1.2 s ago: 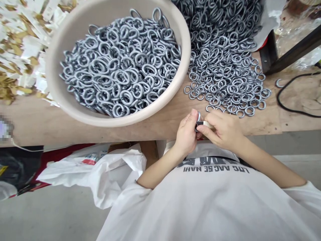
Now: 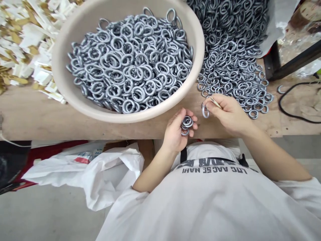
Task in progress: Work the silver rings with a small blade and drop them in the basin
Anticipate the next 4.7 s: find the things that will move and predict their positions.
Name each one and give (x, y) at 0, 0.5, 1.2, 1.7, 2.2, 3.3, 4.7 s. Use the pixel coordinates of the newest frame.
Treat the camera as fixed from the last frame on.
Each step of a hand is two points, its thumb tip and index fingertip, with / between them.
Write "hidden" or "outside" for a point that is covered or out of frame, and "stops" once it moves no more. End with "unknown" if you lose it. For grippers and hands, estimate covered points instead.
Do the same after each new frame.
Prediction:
small blade with cream handle: (216, 103) (221, 116) (212, 122) (216, 105) (221, 105) (217, 122) (222, 123)
bunch of silver rings: (186, 125) (210, 130) (206, 128) (203, 132) (194, 124) (210, 127) (211, 128)
silver ring: (205, 110) (213, 116) (209, 117) (205, 127) hidden hidden hidden
silver ring: hidden hidden hidden hidden (210, 111) (214, 117) (215, 118)
left hand: (188, 108)/(192, 116) (215, 111)/(212, 122) (208, 110)/(206, 123) (204, 119)/(201, 132) (197, 113)/(201, 114) (216, 111)/(211, 124) (217, 112)/(212, 123)
right hand: (204, 103)/(203, 111) (208, 120)/(209, 115) (206, 127)/(216, 129) (207, 109)/(217, 119) (207, 106)/(214, 112) (214, 121)/(223, 129) (220, 127)/(220, 131)

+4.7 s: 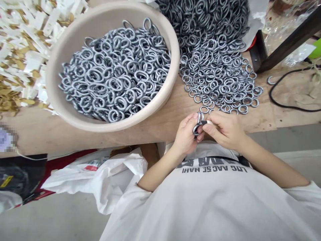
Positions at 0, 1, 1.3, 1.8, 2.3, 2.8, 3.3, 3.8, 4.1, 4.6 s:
small blade with cream handle: (208, 123) (206, 104) (211, 115) (214, 105) (206, 123) (207, 110) (207, 112) (212, 108) (206, 120) (211, 105)
bunch of silver rings: (197, 129) (182, 124) (196, 127) (202, 127) (197, 127) (181, 130) (195, 129) (199, 127) (197, 130) (194, 133)
silver ring: hidden (195, 108) (200, 114) (205, 119) (200, 118) (182, 123) hidden hidden hidden hidden
left hand: (200, 112)/(199, 123) (185, 116)/(183, 112) (197, 108)/(201, 115) (206, 111)/(205, 122) (198, 112)/(198, 123) (182, 117)/(186, 118) (195, 111)/(198, 119) (198, 111)/(201, 122) (198, 109)/(198, 121) (195, 118)/(197, 130)
right hand: (203, 127)/(208, 130) (194, 107)/(199, 110) (199, 118)/(203, 119) (207, 108)/(206, 111) (200, 128)/(211, 133) (203, 111)/(209, 110) (196, 111)/(200, 118) (203, 111)/(202, 111) (201, 125)/(212, 129) (202, 108)/(209, 111)

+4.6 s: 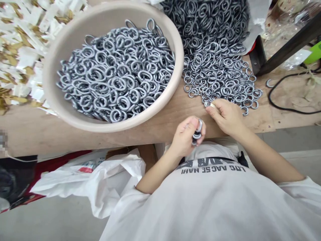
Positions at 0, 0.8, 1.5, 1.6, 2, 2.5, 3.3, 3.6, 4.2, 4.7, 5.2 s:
small blade with cream handle: (212, 106) (211, 115) (211, 120) (211, 120) (219, 102) (209, 99) (214, 119) (210, 121) (213, 104) (218, 106) (208, 118)
bunch of silver rings: (197, 133) (201, 128) (202, 130) (201, 130) (134, 63) hidden hidden hidden hidden hidden hidden
bunch of silver rings: hidden hidden hidden hidden hidden hidden (203, 116) (205, 116) (190, 116) hidden hidden
left hand: (198, 118)/(199, 131) (204, 110)/(205, 120) (205, 112)/(204, 122) (206, 113)/(205, 124) (138, 67)/(135, 66) (153, 72)/(137, 65) (203, 106)/(201, 123) (203, 108)/(202, 124) (191, 114)/(194, 108) (208, 112)/(206, 123) (202, 107)/(201, 123)
right hand: (204, 109)/(210, 112) (203, 116)/(206, 113) (206, 121)/(217, 129) (208, 118)/(217, 126) (211, 104)/(216, 100) (208, 100)/(208, 99) (211, 121)/(212, 124) (206, 124)/(213, 128) (211, 108)/(215, 105) (208, 110)/(210, 115) (207, 122)/(213, 127)

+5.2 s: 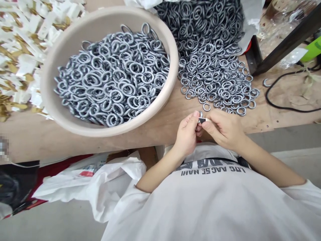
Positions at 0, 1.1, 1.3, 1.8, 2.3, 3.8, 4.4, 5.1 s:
small blade with cream handle: (205, 120) (207, 119) (209, 112) (204, 126) (228, 102) (207, 126) (218, 108) (208, 112)
bunch of silver rings: hidden hidden hidden (197, 129) (191, 131) (197, 134) (186, 124) (199, 133)
silver ring: hidden (200, 119) (197, 120) (198, 120) (193, 124) hidden hidden hidden
left hand: (198, 109)/(198, 125) (197, 113)/(201, 126) (195, 111)/(199, 129) (196, 110)/(199, 128) (195, 118)/(196, 135) (199, 116)/(199, 128) (186, 114)/(191, 115) (199, 111)/(199, 127)
right hand: (203, 124)/(210, 129) (196, 122)/(199, 122) (201, 117)/(204, 118) (198, 129)/(210, 132) (217, 105)/(222, 109) (201, 132)/(216, 136) (214, 110)/(214, 110) (201, 116)/(202, 117)

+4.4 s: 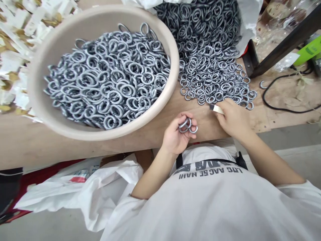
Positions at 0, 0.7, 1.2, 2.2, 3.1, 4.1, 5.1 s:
small blade with cream handle: (217, 109) (208, 113) (203, 126) (217, 110) (207, 127) (215, 112) (206, 127)
bunch of silver rings: (187, 126) (200, 135) (199, 135) (195, 131) (198, 133) (194, 135) (199, 138)
left hand: (187, 115)/(191, 117) (201, 112)/(200, 129) (200, 110)/(198, 126) (199, 110)/(203, 122) (199, 112)/(199, 126) (194, 112)/(199, 120) (197, 115)/(199, 128)
right hand: (214, 111)/(214, 111) (202, 118)/(203, 118) (197, 129)/(208, 135) (205, 113)/(207, 119) (200, 132)/(212, 134) (205, 113)/(208, 121) (201, 132)/(207, 137)

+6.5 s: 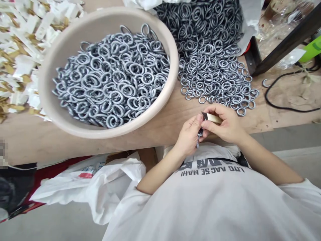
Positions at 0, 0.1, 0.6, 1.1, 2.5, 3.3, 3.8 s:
small blade with cream handle: (211, 118) (212, 108) (205, 121) (201, 101) (210, 128) (211, 99) (218, 98)
bunch of silver rings: (199, 136) (198, 134) (197, 134) (185, 135) (199, 136) (189, 134) (189, 132)
silver ring: (203, 118) (202, 120) (201, 119) (189, 125) hidden hidden hidden
left hand: (201, 111)/(202, 125) (201, 111)/(202, 126) (200, 111)/(200, 123) (188, 118)/(191, 130) (203, 117)/(200, 126) (193, 122)/(195, 124) (191, 107)/(190, 122)
right hand: (202, 121)/(201, 116) (205, 114)/(204, 115) (200, 126)/(207, 133) (201, 104)/(205, 99) (203, 132)/(212, 133) (209, 103)/(214, 99) (212, 100)/(212, 98)

